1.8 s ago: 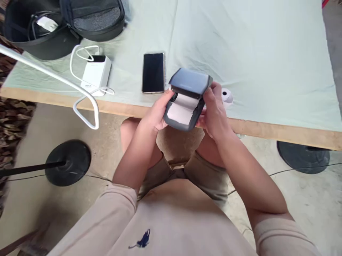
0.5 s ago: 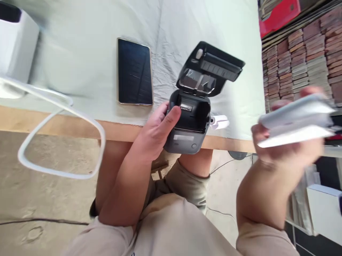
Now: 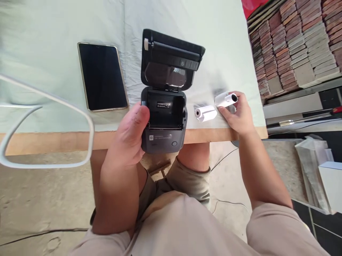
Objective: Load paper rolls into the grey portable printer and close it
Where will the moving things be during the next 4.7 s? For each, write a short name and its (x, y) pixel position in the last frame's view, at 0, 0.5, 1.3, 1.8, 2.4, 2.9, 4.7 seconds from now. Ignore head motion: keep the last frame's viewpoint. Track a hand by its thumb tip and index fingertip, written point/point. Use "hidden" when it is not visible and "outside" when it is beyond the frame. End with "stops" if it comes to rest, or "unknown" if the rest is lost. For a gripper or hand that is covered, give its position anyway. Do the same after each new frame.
grey portable printer: (164, 117) (164, 117) (164, 120) (162, 125) (166, 121) (164, 120) (162, 120)
thin paper roll with wide black core: (226, 100) hidden hidden (224, 106) (224, 106) (224, 106) hidden
thicker paper roll with small core: (205, 113) (203, 111) (210, 102) (169, 125) (161, 126) (165, 144) (225, 106)
left hand: (153, 100)/(164, 105) (144, 99)/(155, 103) (156, 102)/(161, 107) (158, 106)/(162, 110) (167, 135)/(159, 112) (166, 133)/(155, 103) (151, 107)/(159, 110)
right hand: (220, 110)/(231, 96) (201, 114)/(194, 109) (216, 104)/(207, 93) (177, 116)/(174, 122) (203, 122)/(203, 107) unknown

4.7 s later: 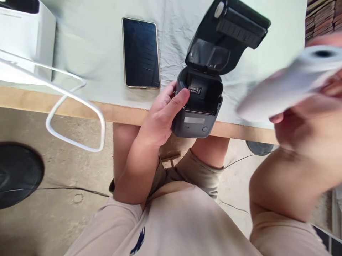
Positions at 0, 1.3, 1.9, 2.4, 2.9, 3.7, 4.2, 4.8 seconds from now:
grey portable printer: (198, 100) (206, 96) (203, 99) (196, 102) (196, 104) (198, 100) (196, 100) (197, 102)
thin paper roll with wide black core: hidden (272, 103) (286, 92) (206, 91) (207, 95) (201, 103) (198, 104) (192, 127)
thicker paper roll with small core: (299, 78) (235, 98) stops
left hand: (190, 82)/(196, 88) (203, 79)/(205, 80) (201, 83)/(198, 85) (196, 84)/(194, 86) (198, 87)/(198, 85) (202, 112)/(192, 88) (197, 119)/(173, 66) (202, 87)/(196, 86)
right hand: (272, 95)/(290, 58) (274, 106)/(278, 92) (271, 100)/(312, 72) (214, 99)/(198, 85) (208, 96)/(203, 94) (235, 102)/(239, 90) (250, 65)/(254, 28) (204, 111)/(208, 68)

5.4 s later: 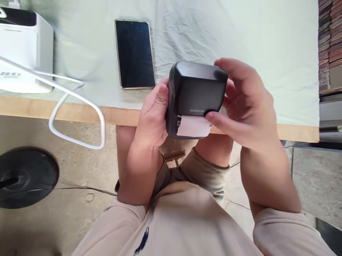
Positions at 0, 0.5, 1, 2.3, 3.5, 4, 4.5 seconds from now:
grey portable printer: (196, 100) (190, 99) (190, 99) (204, 76) (199, 92) (205, 88) (204, 89)
thin paper roll with wide black core: (193, 126) (190, 123) (189, 92) (266, 90) hidden (271, 88) (271, 88)
thicker paper roll with small core: (228, 97) (228, 97) (228, 97) (228, 97) (214, 85) (202, 107) (207, 112)
left hand: (177, 75)/(181, 81) (158, 77)/(182, 76) (172, 77)/(183, 78) (190, 34)/(207, 29) (196, 69)/(192, 70) (188, 78)/(183, 58) (197, 81)/(189, 66)
right hand: (203, 119)/(213, 69) (193, 109)/(198, 77) (210, 68)/(217, 71) (257, 100)/(281, 79) (217, 88)/(204, 87) (214, 112)/(202, 122) (220, 123)/(216, 125)

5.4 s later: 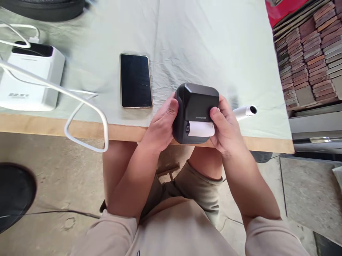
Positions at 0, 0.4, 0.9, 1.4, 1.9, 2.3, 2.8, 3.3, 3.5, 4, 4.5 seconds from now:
grey portable printer: (196, 114) (193, 113) (190, 111) (191, 112) (190, 107) (191, 106) (190, 107) (193, 110) stops
thin paper roll with wide black core: (245, 112) (245, 112) (245, 112) (245, 112) (245, 112) (245, 112) (254, 119) (205, 105) (194, 108) (197, 114) (192, 131)
thicker paper roll with small core: (201, 129) (192, 129) (192, 106) (199, 109) (223, 108) (220, 112) stops
left hand: (190, 92)/(193, 95) (181, 86)/(185, 96) (183, 90)/(191, 94) (187, 96)/(189, 94) (185, 91)/(189, 95) (181, 91)/(191, 92) (177, 92)/(189, 91) (186, 96)/(189, 92) (187, 96)/(188, 96) (197, 121)/(186, 95) (192, 108)/(184, 94)
right hand: (209, 107)/(207, 95) (195, 127)/(210, 83) (206, 90)/(211, 95) (202, 115)/(198, 96) (208, 118)/(215, 104) (240, 114)/(261, 103) (255, 122)/(251, 110) (201, 113)/(202, 109) (198, 117)/(197, 119) (227, 82)/(236, 42) (195, 112)/(192, 86)

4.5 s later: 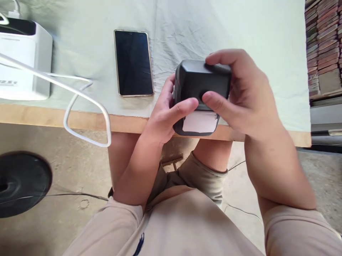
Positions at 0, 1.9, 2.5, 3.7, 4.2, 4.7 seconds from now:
thin paper roll with wide black core: (200, 122) hidden (260, 98) (261, 95) stops
thicker paper roll with small core: (232, 99) (232, 99) (232, 99) (200, 97) (204, 103) (207, 115)
left hand: (200, 93)/(190, 76) (188, 74)/(194, 72) (198, 73)/(199, 75) (198, 86)/(191, 80) (208, 119)/(167, 48) (206, 116)/(182, 49)

